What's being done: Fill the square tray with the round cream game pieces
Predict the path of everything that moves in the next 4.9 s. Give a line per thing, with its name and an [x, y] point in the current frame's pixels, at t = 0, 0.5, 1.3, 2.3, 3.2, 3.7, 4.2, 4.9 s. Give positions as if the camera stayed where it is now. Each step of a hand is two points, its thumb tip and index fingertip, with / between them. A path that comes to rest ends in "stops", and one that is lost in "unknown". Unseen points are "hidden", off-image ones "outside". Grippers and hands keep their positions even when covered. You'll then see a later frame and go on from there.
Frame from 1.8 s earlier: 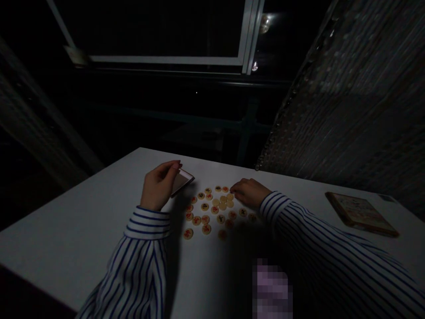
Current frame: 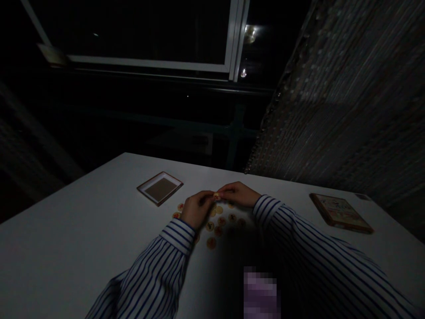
left hand: [214, 198]/[216, 194] [214, 196]/[214, 194] [206, 206]/[210, 201] [208, 209]/[209, 206] [205, 193]/[206, 191] [203, 191]/[206, 191] [203, 192]/[206, 189] [191, 187]/[194, 187]

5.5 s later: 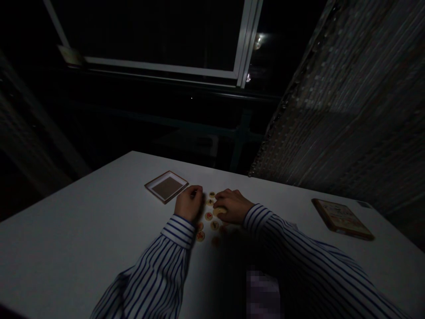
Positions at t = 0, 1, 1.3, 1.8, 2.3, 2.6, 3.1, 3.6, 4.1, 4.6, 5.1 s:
round cream game piece with black character: [218, 210] [217, 200] [219, 198] [219, 198] [222, 196] [227, 198] [242, 210] [257, 219] [272, 226] [268, 226] [269, 228]
left hand: [201, 189]/[203, 189] [207, 192]/[209, 190] [214, 196]/[216, 193] [218, 199]/[218, 197] [220, 197]/[219, 198] [224, 200]/[222, 199] [241, 211]/[238, 208] [263, 224]/[258, 217] [272, 222]/[269, 220] [266, 223]/[264, 220] [267, 225]/[264, 223]
right hand: [219, 216]/[214, 208] [220, 203]/[213, 199] [223, 198]/[214, 196] [223, 197]/[217, 196] [227, 196]/[222, 195] [234, 200]/[227, 197] [249, 211]/[242, 207] [264, 220]/[257, 217] [276, 226]/[269, 221] [272, 229]/[265, 219] [270, 235]/[264, 223]

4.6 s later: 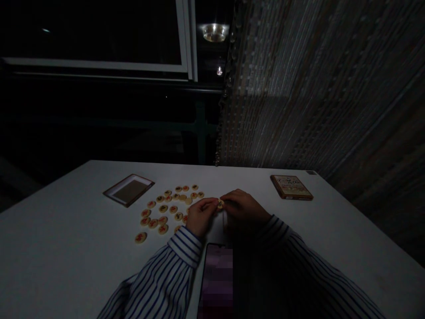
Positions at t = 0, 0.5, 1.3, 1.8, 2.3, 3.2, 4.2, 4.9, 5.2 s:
round cream game piece with black character: [220, 205] [222, 207] [227, 215] [227, 217] [227, 218] stops
left hand: [219, 202]/[219, 201] [220, 205]/[220, 204] [223, 216]/[224, 211] [223, 216]/[225, 212] [223, 217]/[225, 212] [223, 217]/[225, 212] [214, 208]/[214, 206] [217, 217]/[218, 217] [215, 224]/[215, 225]
right hand: [225, 206]/[220, 200] [223, 212]/[220, 204] [233, 218]/[228, 214] [232, 219]/[228, 216] [233, 220]/[228, 218] [232, 221]/[229, 220] [240, 208]/[240, 209] [241, 212]/[241, 212] [241, 217]/[239, 216]

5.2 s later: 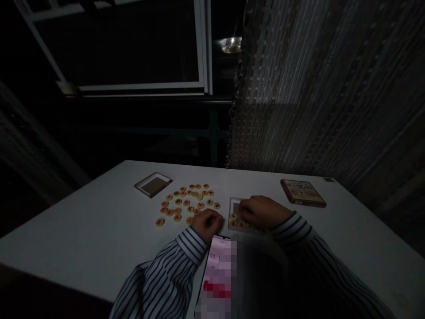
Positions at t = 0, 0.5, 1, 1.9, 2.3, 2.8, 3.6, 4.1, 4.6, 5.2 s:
round cream game piece with black character: hidden [205, 213] [205, 213] [205, 213] [206, 211] [207, 209] [222, 201] [228, 203] [231, 206] [237, 209]
left hand: [220, 218]/[220, 219] [204, 204]/[206, 204] [193, 198]/[194, 196] [209, 217]/[208, 209] [208, 216]/[208, 210] [209, 214]/[208, 208] [223, 207]/[223, 199] [230, 208]/[231, 202] [233, 213]/[233, 205] [237, 216]/[238, 210]
right hand: [243, 213]/[242, 213] [239, 206]/[236, 205] [229, 204]/[227, 202] [225, 210]/[223, 208] [226, 210]/[223, 207] [228, 207]/[225, 203] [235, 200]/[231, 196] [238, 198]/[234, 197] [247, 212]/[244, 210] [245, 217]/[241, 212]

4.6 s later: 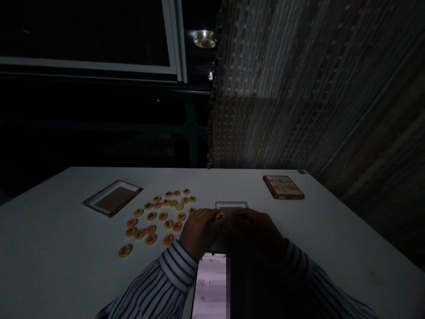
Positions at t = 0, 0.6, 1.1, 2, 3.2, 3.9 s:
round cream game piece with black character: [220, 217] [227, 221] stops
left hand: [221, 222]/[221, 213] [227, 227]/[228, 217] [226, 226]/[228, 217] [225, 221]/[229, 222] stops

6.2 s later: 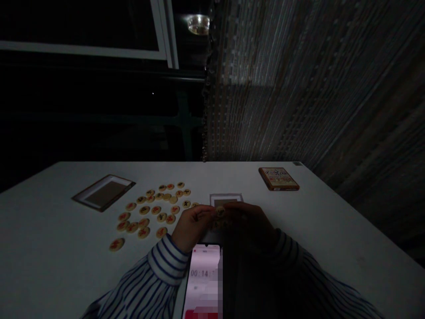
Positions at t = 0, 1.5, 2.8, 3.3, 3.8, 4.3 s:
round cream game piece with black character: [220, 211] [222, 213] [220, 213] [222, 203] [223, 196] [223, 210]
left hand: [218, 213]/[218, 212] [219, 216]/[219, 214] [219, 215]/[219, 213] [208, 206]/[210, 205] [206, 207]/[208, 208] [208, 213]/[210, 210]
right hand: [229, 217]/[224, 208] [227, 219]/[223, 211] [223, 220]/[219, 213] [225, 210]/[220, 201] [227, 202]/[222, 193] [227, 215]/[223, 210]

